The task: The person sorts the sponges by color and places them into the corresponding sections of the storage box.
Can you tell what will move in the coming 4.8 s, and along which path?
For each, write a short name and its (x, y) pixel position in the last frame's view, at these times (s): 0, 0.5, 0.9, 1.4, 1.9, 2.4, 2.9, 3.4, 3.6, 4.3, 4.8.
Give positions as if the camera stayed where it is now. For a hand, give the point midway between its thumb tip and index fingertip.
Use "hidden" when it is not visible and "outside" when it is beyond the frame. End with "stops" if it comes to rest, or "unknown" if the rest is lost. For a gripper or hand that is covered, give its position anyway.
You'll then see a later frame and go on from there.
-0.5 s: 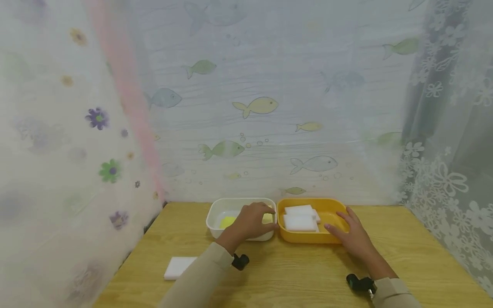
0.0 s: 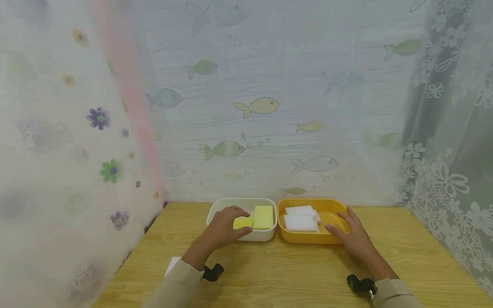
white rectangular sponge: (173, 264) (173, 264) (173, 264) (184, 267) (188, 268) (199, 268) (209, 267) (219, 266) (222, 265) (237, 261) (244, 260)
left hand: (248, 223) (213, 226) (193, 234) (180, 252) (182, 257) (192, 258) (201, 260) (211, 259) (213, 258) (224, 262) (230, 263)

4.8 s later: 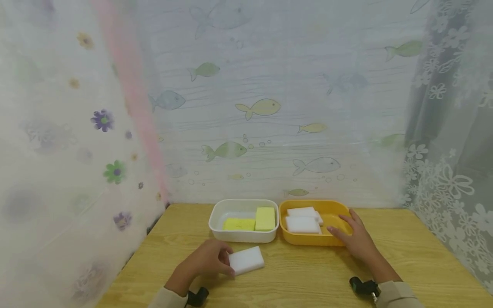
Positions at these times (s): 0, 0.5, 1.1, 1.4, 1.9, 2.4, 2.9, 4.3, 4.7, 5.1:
white rectangular sponge: (246, 260) (255, 256) (271, 249) (280, 238) (293, 225) (301, 216) (312, 212) (331, 216) (333, 222) (333, 222)
left hand: (232, 264) (241, 260) (257, 250) (265, 241) (279, 228) (289, 221) (302, 221) (323, 224) (324, 224) (308, 216)

